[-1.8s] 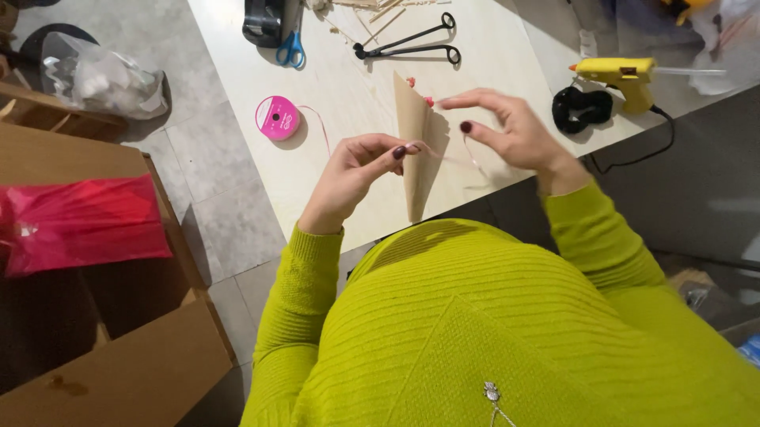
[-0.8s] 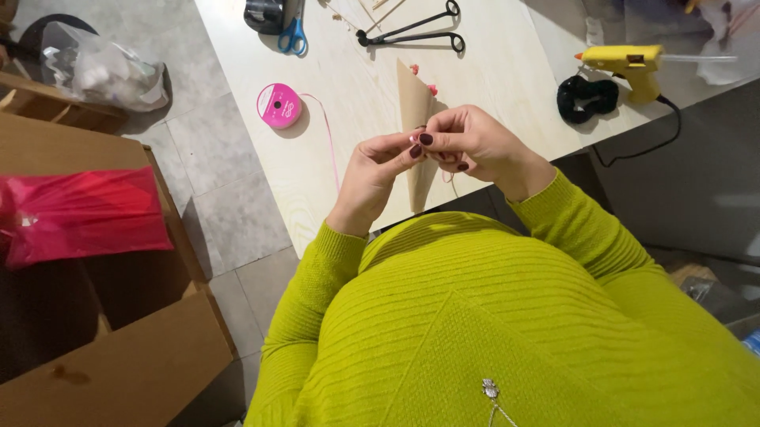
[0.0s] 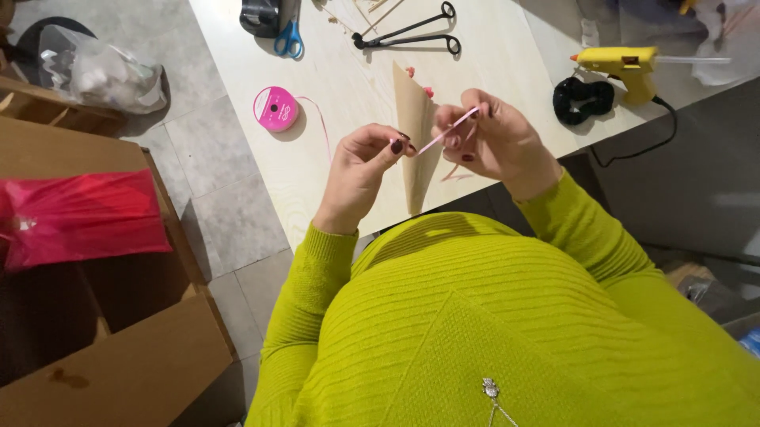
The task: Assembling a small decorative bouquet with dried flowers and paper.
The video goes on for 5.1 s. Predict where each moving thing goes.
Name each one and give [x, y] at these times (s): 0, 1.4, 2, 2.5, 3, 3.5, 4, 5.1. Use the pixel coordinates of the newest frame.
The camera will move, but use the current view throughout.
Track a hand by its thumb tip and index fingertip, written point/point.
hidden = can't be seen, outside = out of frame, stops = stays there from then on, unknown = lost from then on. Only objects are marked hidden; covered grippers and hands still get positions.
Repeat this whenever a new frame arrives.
cut piece of thin pink ribbon: [444, 133] [424, 153] [423, 154] [424, 138] [424, 134] [421, 131] [416, 124] [439, 132]
left hand: [399, 147]/[404, 143] [412, 154]/[395, 136] [419, 165]/[400, 139] [418, 145]/[399, 131] [411, 145]/[401, 128] [411, 136]/[398, 119] [396, 130]/[382, 111] [393, 133]/[392, 105]
right hand: [483, 104]/[475, 119] [437, 147]/[427, 144] [435, 155]/[427, 150] [433, 143]/[431, 133] [430, 140]/[431, 130] [428, 135]/[429, 125] [444, 114]/[440, 110] [455, 112]/[457, 115]

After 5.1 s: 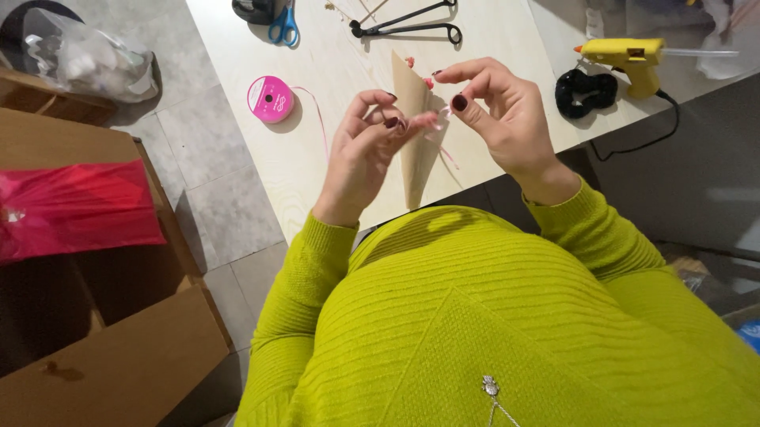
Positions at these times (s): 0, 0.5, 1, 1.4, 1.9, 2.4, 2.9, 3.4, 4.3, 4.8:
cut piece of thin pink ribbon: [437, 123] [448, 134] [436, 139] [425, 120] [431, 120] [436, 134] [427, 144] [443, 147] [409, 87] [428, 159]
left hand: [389, 123]/[388, 95] [421, 157]/[401, 125] [421, 158]/[412, 132] [421, 143]/[402, 112] [419, 143]/[420, 121] [420, 146]/[421, 126] [397, 146]/[403, 137] [361, 146]/[363, 142] [343, 157]/[347, 153] [404, 165]/[407, 161]
right hand: [454, 102]/[455, 106] [475, 89]/[472, 93] [446, 98]/[457, 62] [433, 145]/[425, 132] [436, 135]/[430, 125] [444, 144]/[438, 138] [457, 148]/[455, 152] [490, 154]/[487, 154] [497, 65]/[494, 61] [436, 154]/[431, 159]

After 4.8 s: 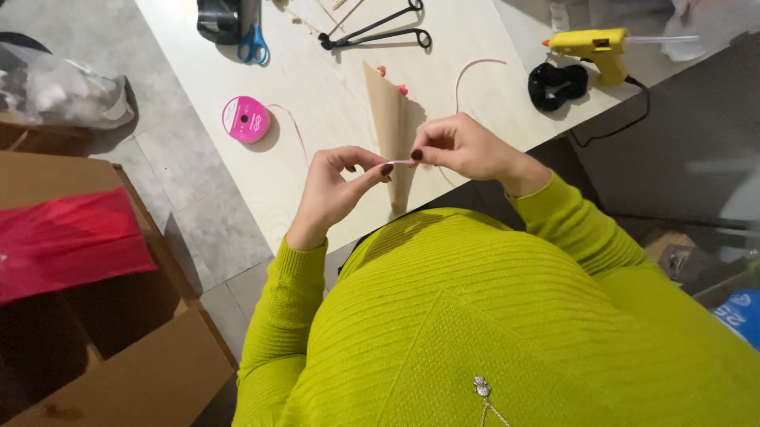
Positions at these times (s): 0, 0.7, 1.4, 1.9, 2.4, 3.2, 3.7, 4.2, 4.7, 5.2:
cut piece of thin pink ribbon: [410, 161] [415, 153] [407, 149] [412, 139] [423, 141] [426, 139] [422, 125] [418, 141] [397, 160] [402, 158]
left hand: [386, 170]/[389, 165] [404, 172]/[411, 161] [398, 161]/[404, 149] [374, 146]/[382, 141] [398, 163]/[406, 161] [415, 148]/[413, 134] [406, 170]/[411, 165] [383, 162]/[380, 150] [390, 164]/[387, 145] [396, 168]/[402, 138]
right hand: [417, 156]/[413, 161] [428, 141]/[429, 155] [409, 152]/[415, 166] [436, 133]/[431, 143] [441, 124]/[437, 132] [434, 137]/[434, 141] [465, 115]/[459, 119] [462, 136]/[455, 147] [415, 156]/[404, 165] [413, 153]/[402, 157]

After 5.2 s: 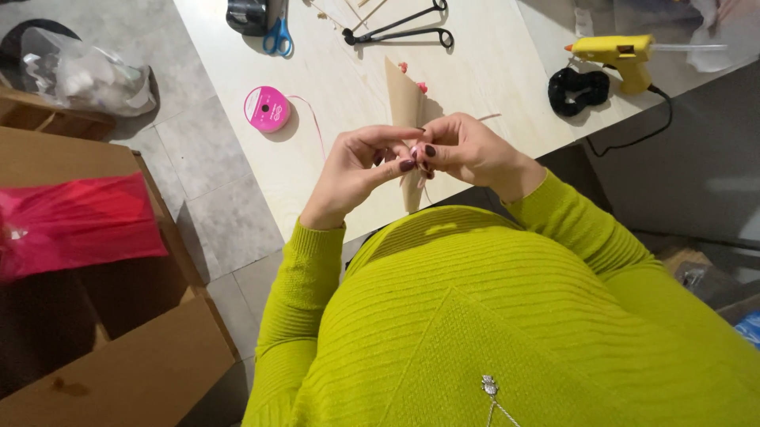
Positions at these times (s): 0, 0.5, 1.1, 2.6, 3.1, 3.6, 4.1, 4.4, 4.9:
cut piece of thin pink ribbon: [417, 153] [415, 142] [433, 139] [419, 138] [421, 141] [416, 140] [417, 133] stops
left hand: [411, 163]/[419, 133] [411, 152]/[417, 143] [401, 141]/[406, 139] [411, 146]/[413, 143] [409, 152]/[419, 152] [409, 142]/[407, 136] [408, 137]/[410, 128] [398, 137]/[406, 127] [403, 134]/[408, 121]
right hand: [429, 149]/[417, 153] [427, 141]/[424, 148] [469, 118]/[459, 126] [432, 137]/[421, 132] [427, 148]/[419, 141] [430, 142]/[421, 135] [426, 133]/[420, 121] [421, 143]/[419, 127] [428, 131]/[418, 121]

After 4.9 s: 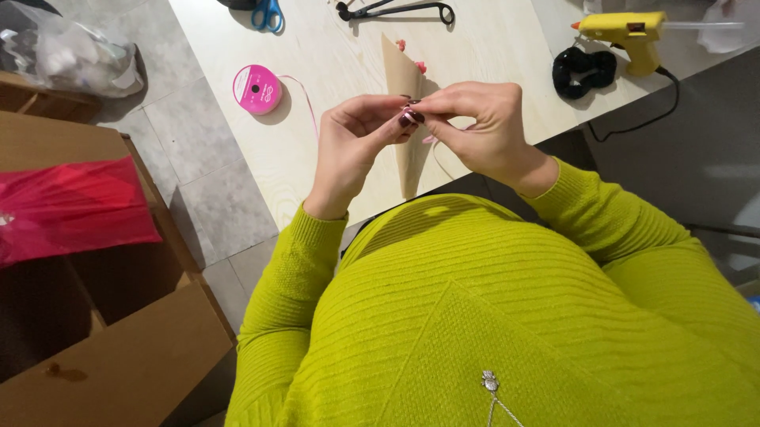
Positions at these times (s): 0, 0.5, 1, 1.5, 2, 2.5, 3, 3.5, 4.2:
cut piece of thin pink ribbon: [410, 114] [412, 109] [420, 109] [412, 115] [417, 108] [417, 112] [426, 120] stops
left hand: [401, 117]/[406, 103] [398, 113]/[405, 107] [402, 121]/[406, 114] [392, 115]/[399, 116] [389, 120]/[392, 121] [391, 127]/[397, 117] [401, 128]/[393, 114] [390, 145]/[382, 131] [392, 130]/[394, 123]
right hand: [426, 114]/[416, 103] [426, 106]/[419, 98] [439, 85]/[435, 82] [422, 128]/[410, 88] [441, 99]/[438, 95] [444, 99]/[439, 96] [422, 129]/[416, 76] [430, 121]/[426, 74] [447, 107]/[444, 113]

